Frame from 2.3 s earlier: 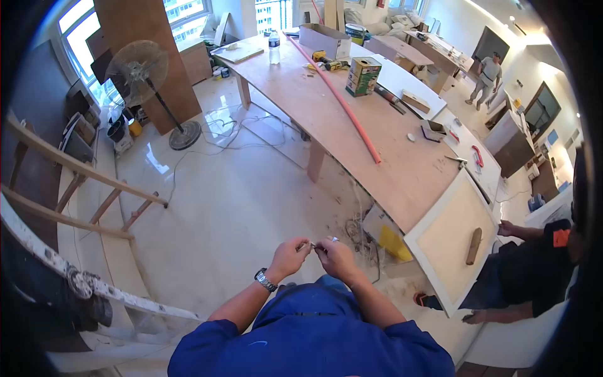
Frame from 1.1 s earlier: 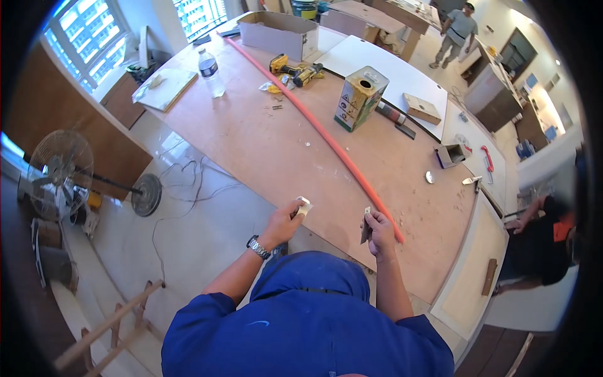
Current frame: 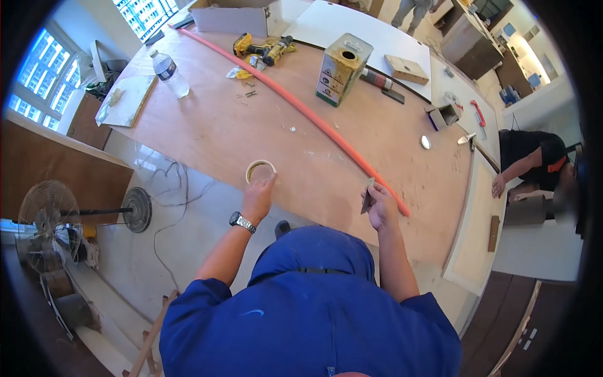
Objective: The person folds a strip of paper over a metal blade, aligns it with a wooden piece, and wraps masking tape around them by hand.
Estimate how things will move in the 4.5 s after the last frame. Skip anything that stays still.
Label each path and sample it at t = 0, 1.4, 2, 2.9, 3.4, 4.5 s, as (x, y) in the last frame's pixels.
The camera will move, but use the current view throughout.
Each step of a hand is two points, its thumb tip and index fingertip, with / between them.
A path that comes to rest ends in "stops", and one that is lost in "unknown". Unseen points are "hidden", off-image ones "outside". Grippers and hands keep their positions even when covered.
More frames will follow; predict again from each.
flat metal blade: (367, 200) (305, 194) (308, 191) (302, 191) (301, 170) (194, 163)
left hand: (267, 188)/(275, 174) (305, 195)/(306, 183) (303, 194)/(302, 178) (302, 193)/(302, 182) (256, 204)/(261, 214) (206, 287)/(205, 284)
right hand: (371, 187)/(369, 184) (305, 187)/(303, 184) (308, 184)/(306, 183) (301, 184)/(298, 182) (299, 152)/(295, 151) (194, 143)/(189, 142)

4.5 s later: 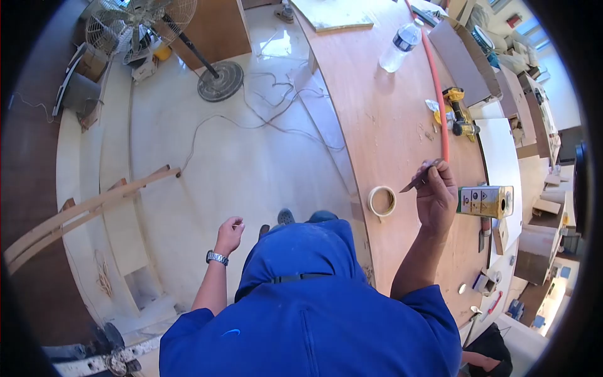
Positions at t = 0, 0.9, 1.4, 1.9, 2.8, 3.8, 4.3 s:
flat metal blade: (416, 180) (339, 58) (307, 48) (259, 65) (261, 96) (271, 66) (280, 40)
white paper strip: hidden (291, 76) (291, 76) (291, 76) (291, 81) (283, 19) (326, 89)
left hand: (242, 224)/(241, 219) (201, 176)/(203, 177) (270, 60)/(270, 63) (259, 63)/(258, 66) (260, 93)/(260, 93) (264, 31)/(269, 32) (280, 38)/(284, 39)
right hand: (435, 171)/(433, 166) (341, 46)/(340, 46) (306, 42)/(305, 41) (261, 55)/(261, 58) (289, 91)/(295, 91) (283, 29)/(282, 33) (321, 106)/(320, 115)

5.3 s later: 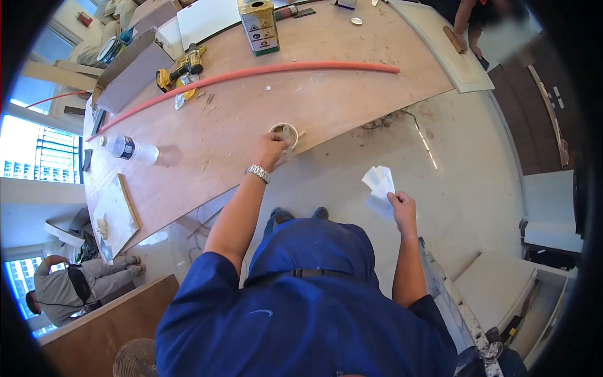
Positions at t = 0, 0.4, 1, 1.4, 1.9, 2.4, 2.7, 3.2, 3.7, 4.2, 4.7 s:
white paper strip: (381, 190) (378, 150) (353, 94) (381, 113) (376, 118) (361, 114) (363, 111) (368, 109) (366, 105) stops
left hand: (288, 141)/(284, 143) (286, 137)/(284, 136) (344, 120)/(339, 119) (382, 127)/(382, 123) (369, 113)/(365, 113) (328, 119)/(327, 119) (325, 119)/(327, 124) (327, 109)/(329, 118) (336, 114)/(336, 106) (331, 113)/(314, 106) (334, 122)/(327, 114)
right hand: (389, 193)/(388, 197) (389, 163)/(387, 166) (366, 105)/(358, 107) (383, 91)/(363, 102) (370, 106)/(357, 118) (377, 87)/(374, 95) (379, 86)/(376, 91) (385, 84)/(382, 89) (389, 86)/(383, 92) (389, 94)/(386, 89) (390, 101)/(387, 95)

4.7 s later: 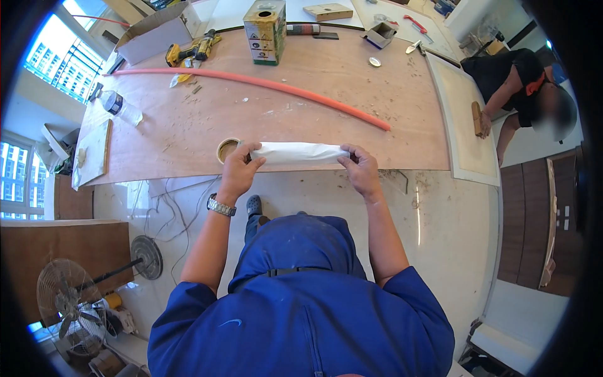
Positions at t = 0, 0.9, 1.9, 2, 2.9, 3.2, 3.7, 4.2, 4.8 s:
white paper strip: (300, 153) (319, 148) (321, 147) (321, 148) (314, 152) (316, 153) (325, 148) (320, 160) (302, 156)
left hand: (262, 159)/(259, 149) (279, 157)/(282, 152) (292, 169)/(293, 169) (292, 171)/(293, 171) (291, 178)/(289, 175) (289, 182)/(286, 179) (301, 182)/(301, 174) (318, 142)/(318, 142) (303, 131)/(304, 133)
right hand: (339, 158)/(340, 150) (362, 151)/(357, 147) (359, 119)/(366, 111) (361, 121)/(368, 114) (328, 143)/(323, 138) (336, 135)/(333, 130) (348, 131)/(343, 132) (338, 133)/(333, 134) (308, 159)/(304, 157)

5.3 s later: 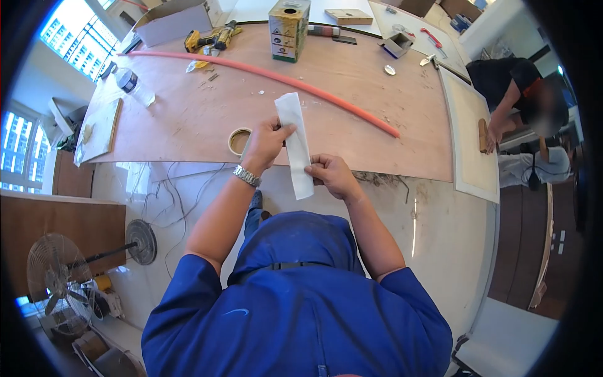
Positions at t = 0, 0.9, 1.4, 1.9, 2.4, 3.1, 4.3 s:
flat metal blade: (248, 146) (246, 147) (254, 146) (264, 152) (292, 158) (295, 157) (300, 155)
white paper strip: (297, 146) (215, 168) (222, 161) (245, 161) (274, 162) stops
left hand: (294, 126)/(294, 123) (209, 160)/(211, 158) (219, 155)/(223, 153) (246, 162)/(251, 155) (273, 167)/(284, 156) (280, 153)/(284, 154) (284, 151)/(286, 152)
right hand: (306, 168)/(303, 165) (244, 143)/(258, 144) (249, 143)/(258, 139) (262, 152)/(265, 146) (291, 156)/(295, 141) (291, 157)/(292, 146) (301, 154)/(296, 149)

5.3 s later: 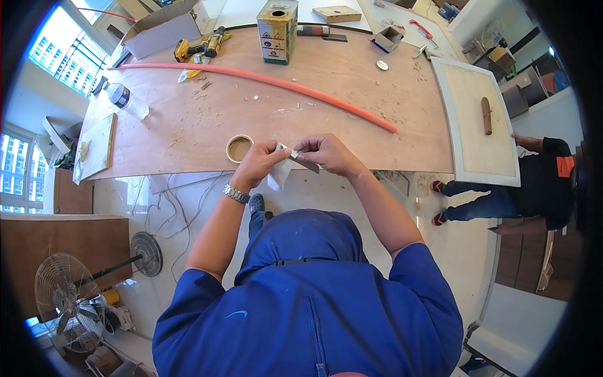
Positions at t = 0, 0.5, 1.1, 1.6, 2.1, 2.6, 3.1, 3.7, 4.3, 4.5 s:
flat metal blade: (303, 162) (301, 163) (301, 165) (293, 154) (297, 151) (301, 147) (317, 139) stops
white paper strip: (281, 168) (279, 168) (280, 170) (282, 172) (286, 152) (285, 159) (299, 157) (299, 166) (304, 168) (310, 171)
left hand: (288, 150)/(287, 158) (285, 147)/(284, 156) (287, 156)/(286, 159) (287, 157)/(289, 154) (285, 150)/(288, 149) (284, 146)/(286, 144) (295, 144)/(294, 140) (296, 154)/(294, 154) stops
right hand: (299, 158)/(295, 152) (297, 160)/(293, 156) (293, 160)/(293, 160) (294, 157)/(294, 155) (297, 157)/(296, 154) (303, 155)/(304, 143) (307, 146)/(305, 149) (302, 153)/(306, 159) (305, 159)/(310, 162) (306, 157)/(308, 162)

